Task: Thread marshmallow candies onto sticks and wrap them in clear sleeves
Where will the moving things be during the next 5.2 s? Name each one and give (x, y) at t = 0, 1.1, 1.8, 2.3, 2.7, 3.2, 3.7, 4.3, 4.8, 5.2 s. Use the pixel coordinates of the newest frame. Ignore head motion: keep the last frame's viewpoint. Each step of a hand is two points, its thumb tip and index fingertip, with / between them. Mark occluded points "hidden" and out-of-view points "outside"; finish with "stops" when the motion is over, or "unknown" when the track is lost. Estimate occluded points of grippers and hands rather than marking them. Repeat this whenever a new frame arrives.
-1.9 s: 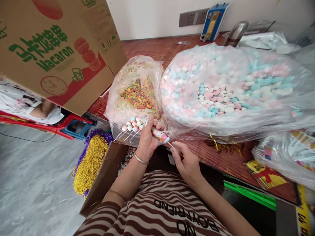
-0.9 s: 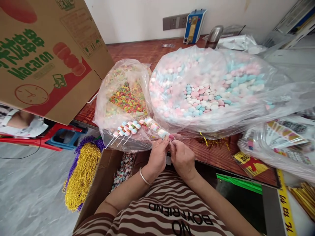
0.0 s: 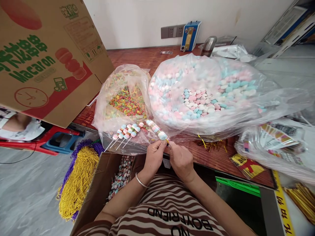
marshmallow skewer in clear sleeve: (157, 130) (165, 131) (187, 142) (189, 140) (181, 132) (181, 134) (173, 130) (181, 132) (181, 150) (158, 146)
gold twist tie: hidden hidden (187, 142) (176, 141) (176, 144) (173, 144) (170, 142) (175, 142) (185, 135) (169, 163)
left hand: (168, 141)/(169, 150) (173, 146)/(172, 147) (168, 144)/(174, 145) (174, 144)/(179, 143) (180, 144)/(175, 146) (172, 144)/(173, 148) (172, 141)/(171, 148) (175, 143)/(180, 144) (184, 181)/(191, 184) (172, 147)/(175, 140)
right hand: (170, 147)/(167, 142) (179, 150)/(177, 156) (191, 153)/(189, 157) (180, 147)/(180, 154) (177, 144)/(179, 147) (177, 146)/(177, 150) (170, 146)/(175, 144) (177, 143)/(178, 148) (187, 144)/(182, 142) (173, 169)/(168, 171)

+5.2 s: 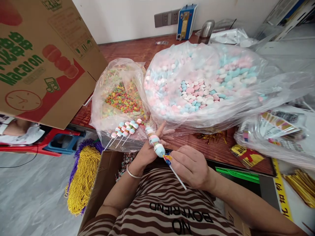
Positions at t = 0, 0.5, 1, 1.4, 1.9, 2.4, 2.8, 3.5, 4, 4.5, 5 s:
marshmallow skewer in clear sleeve: (156, 142) (154, 170) (162, 147) (149, 148) hidden hidden hidden hidden hidden hidden hidden
gold twist tie: (167, 158) (161, 156) (155, 154) (151, 152) hidden hidden hidden hidden hidden hidden hidden
clear printed sleeve: hidden hidden hidden hidden hidden hidden hidden (193, 142) (167, 137) (163, 133) (162, 136)
left hand: (170, 142)/(173, 134) (176, 170)/(178, 125) (167, 138)/(128, 112) (157, 151)/(149, 125) unknown
right hand: (171, 164)/(166, 167) (162, 148)/(161, 153) (154, 158)/(158, 161) (150, 154)/(154, 159) unknown

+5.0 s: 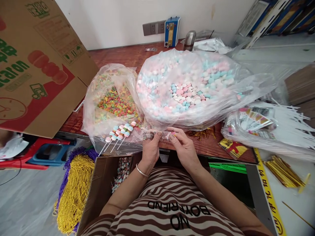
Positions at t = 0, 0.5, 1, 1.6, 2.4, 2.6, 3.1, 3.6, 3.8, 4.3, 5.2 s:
clear printed sleeve: (157, 136) (159, 135) (159, 136) (159, 138) (142, 145) (100, 168) (81, 173) (113, 141) (119, 140) (124, 137) (134, 136)
marshmallow skewer: (111, 135) (111, 135) (111, 135) (111, 135) (111, 135) (111, 135) (111, 132) (131, 122) (143, 133) (152, 137) (156, 139)
left hand: (162, 130)/(158, 131) (160, 130)/(155, 135) (163, 132)/(162, 138) (165, 134)/(163, 138) (142, 138)/(138, 147) (105, 158)/(104, 166) (84, 164)/(85, 173) (109, 137)/(109, 144) (117, 134)/(117, 138) (125, 131)/(126, 138) (133, 132)/(132, 136)
right hand: (169, 137)/(165, 138) (172, 141)/(169, 136) (173, 139)/(166, 136) (170, 143)/(165, 142) (164, 138)/(159, 135) (128, 144)/(128, 146) (104, 143)/(105, 144) (144, 132)/(142, 134) (160, 142)/(155, 140) (172, 146)/(165, 143) (176, 147)/(172, 144)

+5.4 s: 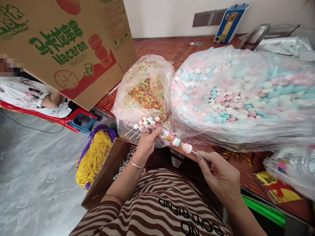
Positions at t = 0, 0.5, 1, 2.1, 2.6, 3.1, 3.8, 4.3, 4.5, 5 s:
clear printed sleeve: (158, 132) (159, 127) (168, 128) (168, 121) (166, 124) (166, 125) (169, 120) (168, 125) (169, 125) (175, 125)
marshmallow skewer: (177, 142) (175, 140) (176, 138) (178, 133) (176, 135) (176, 136) (175, 136) (177, 137) (177, 137) (184, 136)
left hand: (163, 128)/(158, 130) (164, 117)/(167, 119) (177, 121)/(178, 126) (188, 130)/(189, 125) (172, 112)/(172, 112) (166, 113)/(172, 115) (173, 115)/(177, 119) (175, 121)/(173, 121) (176, 120)/(173, 121) (182, 121)/(181, 124)
right hand: (199, 158)/(196, 155) (193, 160)/(188, 161) (184, 157)/(182, 157) (191, 149)/(189, 154) (189, 150)/(188, 151) (187, 154)/(184, 155) (187, 153)/(184, 151) (192, 158)/(188, 150) (189, 158)/(184, 153) (195, 151)/(187, 156)

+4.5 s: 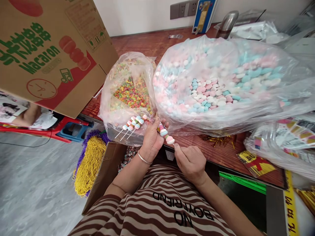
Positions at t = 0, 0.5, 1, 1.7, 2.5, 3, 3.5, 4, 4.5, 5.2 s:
clear printed sleeve: (155, 122) (158, 121) (166, 117) (160, 118) (159, 120) (160, 118) (160, 121) (158, 124) (157, 123) (157, 117)
marshmallow skewer: (163, 132) (169, 130) (172, 125) (168, 128) (166, 129) (169, 127) (168, 128) (165, 130) (163, 131) (163, 127)
left hand: (160, 116)/(158, 117) (164, 116)/(163, 119) (171, 121)/(172, 118) (168, 114)/(169, 115) (162, 111)/(166, 115) (170, 120)/(167, 115) (172, 119)/(170, 121) (155, 111)/(158, 116) (152, 111)/(158, 116) (154, 110)/(161, 114)
right hand: (176, 150)/(170, 147) (180, 143)/(174, 149) (181, 141)/(176, 142) (177, 143)/(173, 144) (174, 141)/(171, 147) (179, 141)/(177, 146) (177, 141)/(177, 142) (179, 143)/(175, 144) (175, 142)/(175, 149) (177, 144)/(174, 151)

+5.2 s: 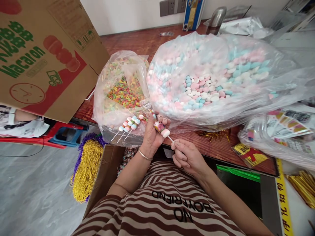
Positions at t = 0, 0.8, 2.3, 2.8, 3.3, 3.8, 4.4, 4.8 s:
clear printed sleeve: (153, 117) (156, 123) (166, 116) (163, 116) (169, 111) (168, 113) (160, 118) (164, 116)
marshmallow skewer: (159, 127) (159, 126) (167, 118) (165, 118) (169, 111) (170, 115) (162, 120) (166, 119)
left hand: (150, 109)/(157, 113) (151, 107)/(155, 114) (177, 123)/(182, 125) (180, 126)/(184, 127) (178, 123)/(176, 126) (178, 126)/(175, 128) (175, 134)/(175, 131) (178, 133)/(176, 131)
right hand: (174, 142)/(172, 149) (171, 144)/(167, 144) (176, 134)/(173, 136) (176, 134)/(173, 135) (177, 136)/(173, 136) (178, 132)/(173, 128) (177, 135)/(176, 135) (177, 135)/(175, 140)

